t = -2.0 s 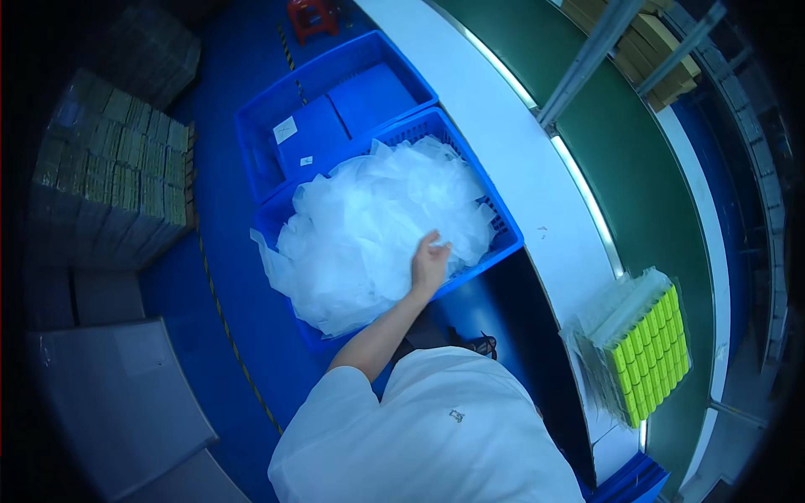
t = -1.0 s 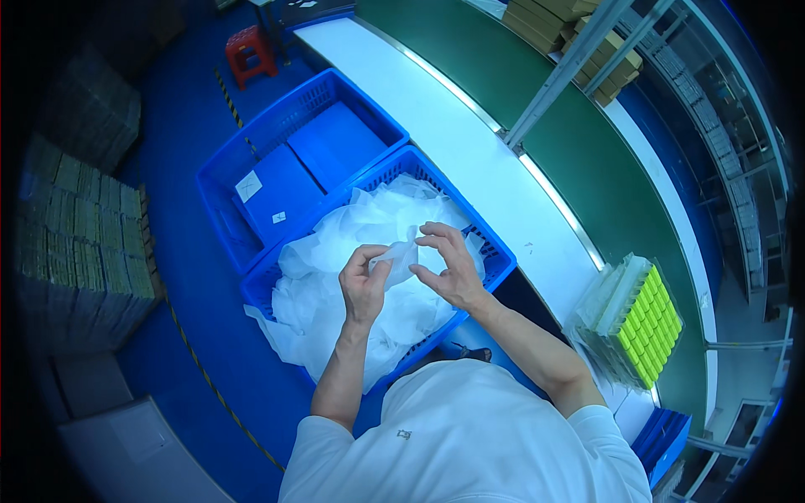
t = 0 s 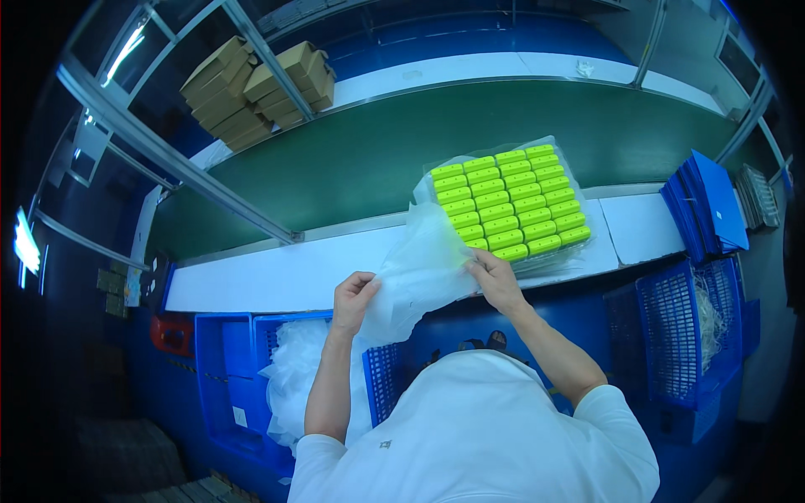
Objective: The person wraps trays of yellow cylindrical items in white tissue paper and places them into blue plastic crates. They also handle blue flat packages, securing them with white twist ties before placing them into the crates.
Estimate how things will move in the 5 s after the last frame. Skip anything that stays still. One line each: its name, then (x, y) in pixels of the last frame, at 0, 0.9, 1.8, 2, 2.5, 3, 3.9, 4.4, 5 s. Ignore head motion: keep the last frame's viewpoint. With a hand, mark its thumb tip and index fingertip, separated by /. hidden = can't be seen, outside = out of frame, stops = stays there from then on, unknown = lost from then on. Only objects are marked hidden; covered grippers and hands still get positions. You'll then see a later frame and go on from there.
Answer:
white tissue paper sheet: (416, 270) (497, 216) (501, 216) (501, 211) (505, 208) (504, 199) stops
left hand: (378, 282)/(379, 281) (425, 215)/(422, 223) (434, 162)/(412, 140) (483, 218)/(471, 183) (479, 220)/(461, 186) (476, 220)/(461, 187) (479, 189)/(457, 161) (477, 189)/(455, 166) unknown
right hand: (467, 266)/(461, 252) (582, 212)/(580, 200) (593, 222)/(594, 209) (593, 220)/(592, 208) (596, 218)/(601, 206) (562, 217)/(573, 199) (584, 209)/(588, 196) unknown

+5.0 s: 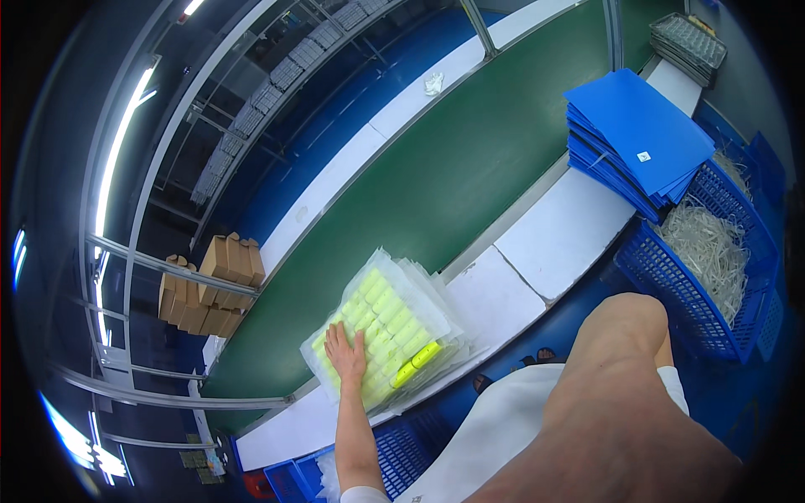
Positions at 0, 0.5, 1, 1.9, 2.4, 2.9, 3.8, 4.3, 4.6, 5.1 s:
right hand: outside outside (493, 282)/(491, 267) unknown

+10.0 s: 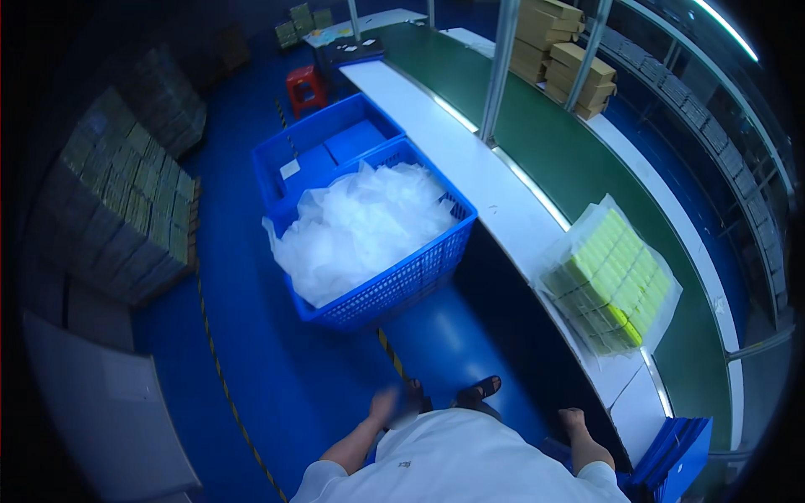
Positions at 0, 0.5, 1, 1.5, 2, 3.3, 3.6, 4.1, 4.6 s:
left hand: (393, 386)/(388, 393) (337, 401)/(331, 408) (362, 330)/(355, 334) (344, 366)/(343, 371) (240, 372)/(243, 380) (207, 210)/(205, 217) (229, 140)/(229, 147) (247, 125)/(245, 130) (267, 88)/(265, 93)
right hand: (556, 413)/(563, 411) (465, 408)/(471, 405) (462, 414)/(462, 416) (460, 382)/(460, 383) (360, 357)/(365, 357) (274, 221)/(274, 226) (274, 195)/(271, 199) (306, 108)/(305, 111) (304, 67)/(305, 69)

